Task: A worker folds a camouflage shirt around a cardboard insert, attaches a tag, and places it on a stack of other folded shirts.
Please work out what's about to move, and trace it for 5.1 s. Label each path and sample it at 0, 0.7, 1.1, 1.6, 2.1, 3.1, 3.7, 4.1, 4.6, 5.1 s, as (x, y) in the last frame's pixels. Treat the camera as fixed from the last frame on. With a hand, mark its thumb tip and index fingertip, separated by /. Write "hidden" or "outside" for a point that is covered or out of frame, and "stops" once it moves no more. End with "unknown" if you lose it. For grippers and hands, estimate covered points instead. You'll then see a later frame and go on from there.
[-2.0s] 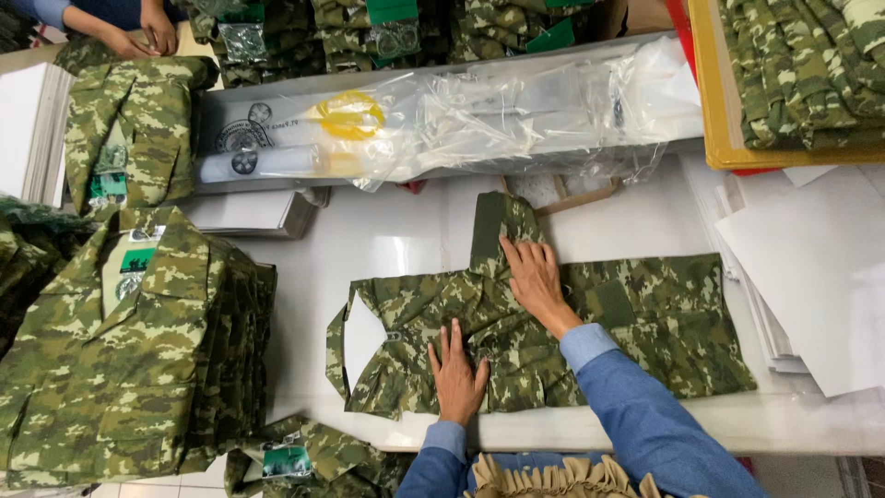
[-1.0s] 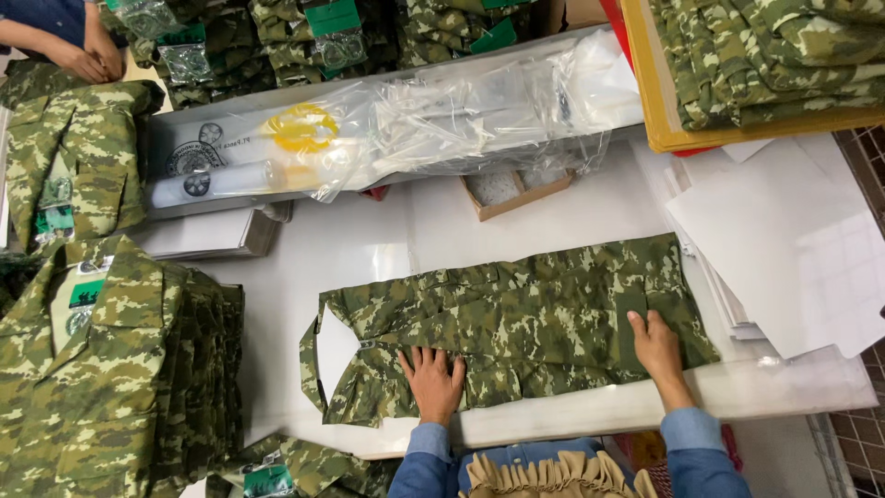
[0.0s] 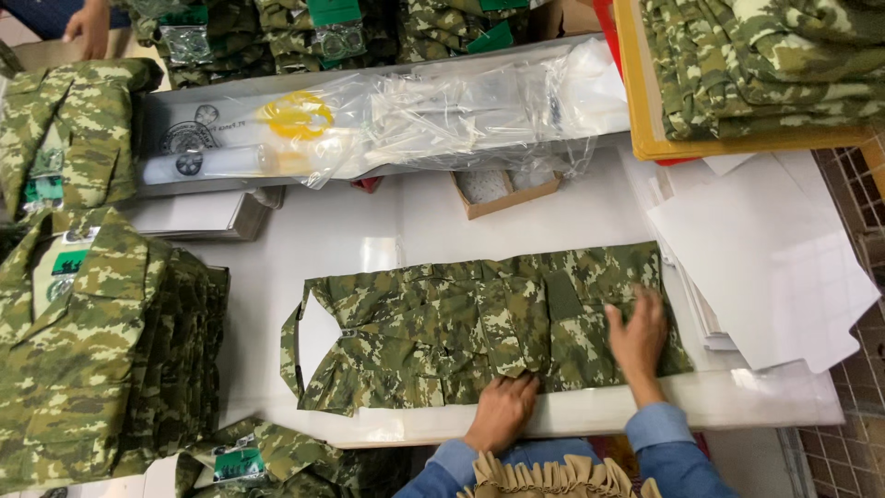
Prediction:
camouflage shirt with white cardboard insert: (487, 329) (451, 343) (404, 340) (429, 333) (466, 338) (464, 341) (471, 347) stops
left hand: (531, 404)/(538, 384) (487, 384)/(496, 351) (476, 408)/(468, 382) (464, 400)/(470, 380) (433, 395)/(425, 419) (390, 294)/(384, 288) (392, 294)/(390, 298) (393, 401)/(376, 381) (400, 400)/(379, 381) (400, 402)/(378, 381)
right hand: (611, 312)/(637, 290) (523, 329)/(512, 317) (319, 361)/(315, 325) (498, 303)/(512, 319) (545, 361)/(561, 383) (478, 247)/(473, 255) (479, 253)/(490, 260) (481, 252)/(499, 266) (501, 271)/(503, 251) (614, 364)/(614, 355)

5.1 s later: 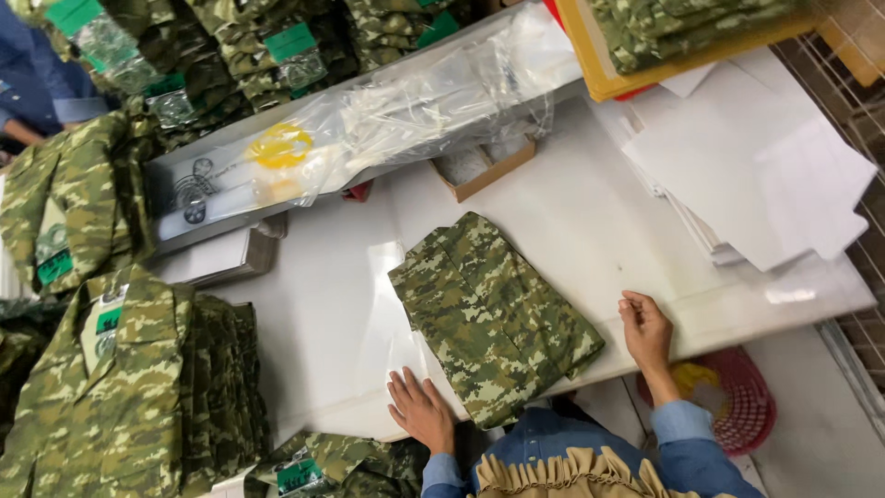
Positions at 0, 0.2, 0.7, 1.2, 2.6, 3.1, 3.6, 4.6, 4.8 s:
right hand: (625, 306)/(623, 298) (629, 315)/(627, 307) (628, 312)/(623, 305) (626, 312)/(623, 305) (650, 473)/(651, 486) (644, 492)/(641, 496) (646, 478)/(641, 479) (646, 448)/(638, 451) (622, 472)/(618, 476)

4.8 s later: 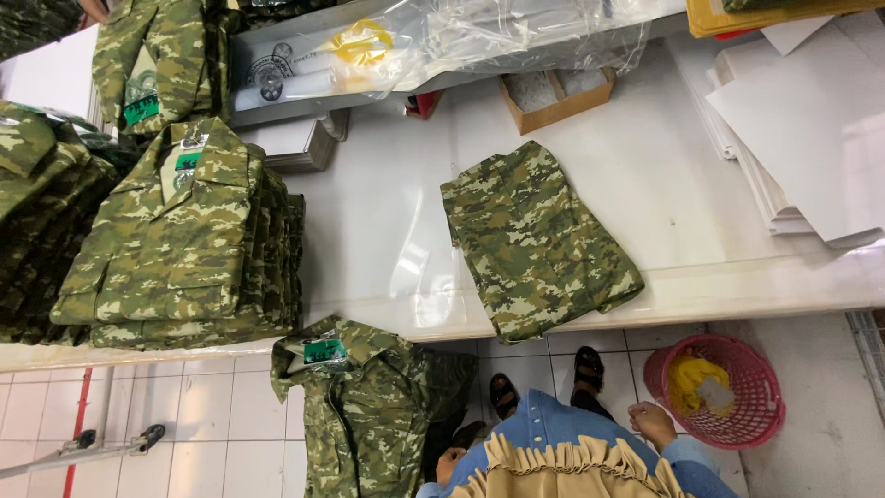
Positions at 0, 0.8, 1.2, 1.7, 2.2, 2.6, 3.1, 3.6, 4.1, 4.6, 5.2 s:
left hand: (468, 445)/(473, 450) (470, 439)/(473, 440) (478, 433)/(482, 437) (474, 441)/(475, 445) (470, 439)/(470, 442) (500, 430)/(503, 430) (533, 427)/(529, 433) (532, 430)/(527, 429) (541, 427)/(537, 433) (550, 419)/(546, 423) (562, 421)/(562, 425)
right hand: (626, 408)/(622, 413) (631, 410)/(624, 412) (644, 415)/(636, 415) (637, 427)/(632, 428) (637, 440)/(630, 441) (674, 424)/(665, 420) (699, 417)/(688, 417) (695, 419)/(687, 420) (704, 413)/(693, 412) (718, 408)/(705, 403) (729, 403)/(720, 405)

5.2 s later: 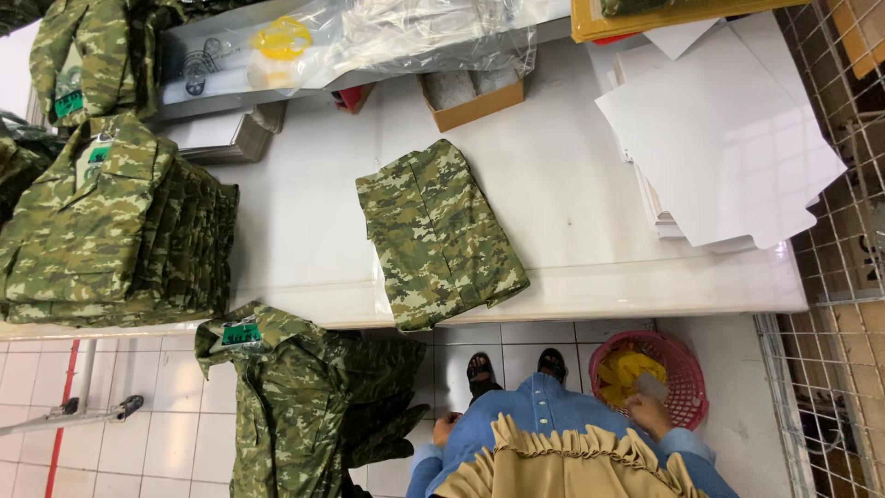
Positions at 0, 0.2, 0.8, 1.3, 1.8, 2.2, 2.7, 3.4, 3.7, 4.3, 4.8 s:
left hand: (469, 412)/(471, 415) (464, 410)/(466, 414) (451, 418)/(454, 419) (452, 418)/(455, 419) (403, 420)/(407, 420) (386, 423)/(385, 423) (391, 418)/(395, 415) (396, 428)/(399, 425) (394, 429)/(400, 425) (397, 434)/(402, 430) (420, 437)/(424, 439)
right hand: (622, 402)/(618, 403) (611, 401)/(607, 400) (596, 399)/(591, 402) (594, 400)/(590, 407) (538, 397)/(533, 399) (513, 420)/(511, 419) (519, 414)/(517, 414) (524, 399)/(518, 402) (528, 400)/(522, 403) (532, 403)/(525, 406) (548, 390)/(545, 399)

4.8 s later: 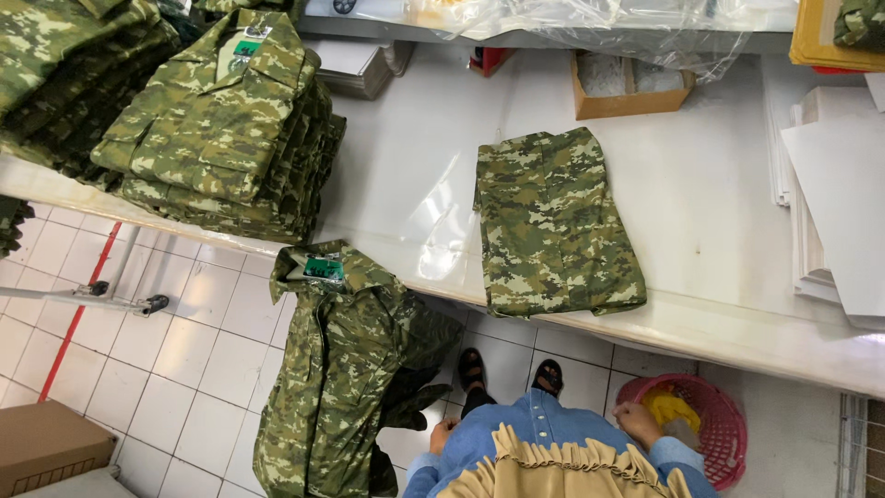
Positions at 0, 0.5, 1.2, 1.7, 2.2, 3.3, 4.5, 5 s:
camouflage shirt with white cardboard insert: (556, 225) (556, 225) (556, 225) (556, 225) (556, 225) (556, 231) (538, 239) (547, 247)
left hand: (469, 418)/(471, 421) (465, 427)/(461, 429) (449, 426)/(449, 427) (463, 345)/(474, 290) (577, 367)/(574, 315) (500, 259)/(495, 265) (493, 166)/(484, 182) (489, 195)/(487, 198)
right hand: (613, 410)/(604, 417) (607, 420)/(598, 425) (594, 423)/(584, 427) (698, 424)/(745, 377) (572, 379)/(578, 325) (635, 256)/(634, 251) (585, 166)/(591, 171) (512, 209)/(513, 180)

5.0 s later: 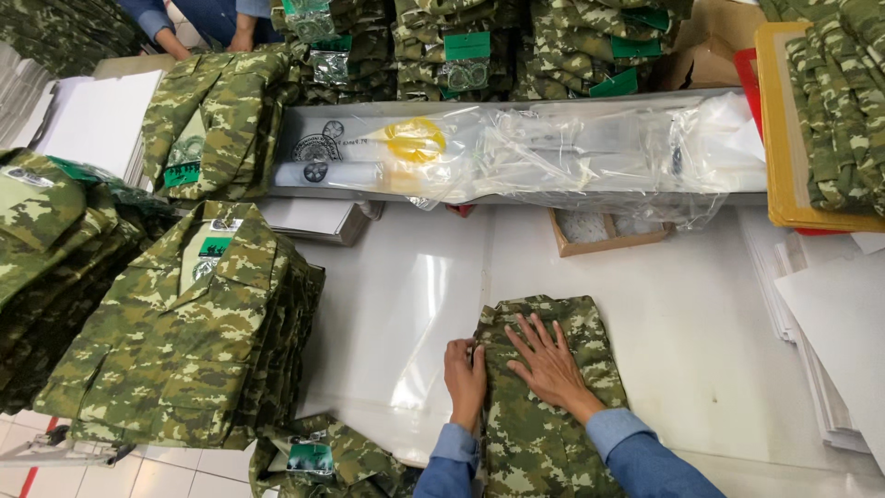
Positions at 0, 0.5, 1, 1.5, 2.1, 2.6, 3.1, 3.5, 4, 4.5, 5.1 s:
camouflage shirt with white cardboard insert: (550, 398) (552, 388) (547, 380) (550, 384) (570, 394) (565, 396) (561, 398) (569, 396) (562, 387) (567, 392) (560, 407)
left hand: (482, 350)/(480, 351) (507, 358)/(497, 334) (515, 358)/(501, 346) (510, 352)/(500, 341) (512, 349)/(514, 341) (512, 341)/(511, 337) (500, 338)/(497, 354) (512, 353)/(512, 333) (509, 345)/(503, 344) stops
right hand: (508, 368)/(504, 333) (512, 365)/(507, 330) (512, 365)/(509, 327) (514, 373)/(536, 365) (567, 374)/(579, 357) (517, 355)/(526, 351) (513, 347)/(525, 352) (513, 346)/(530, 348) (547, 279)/(547, 278) (577, 231)/(583, 226) (577, 221)/(579, 221)

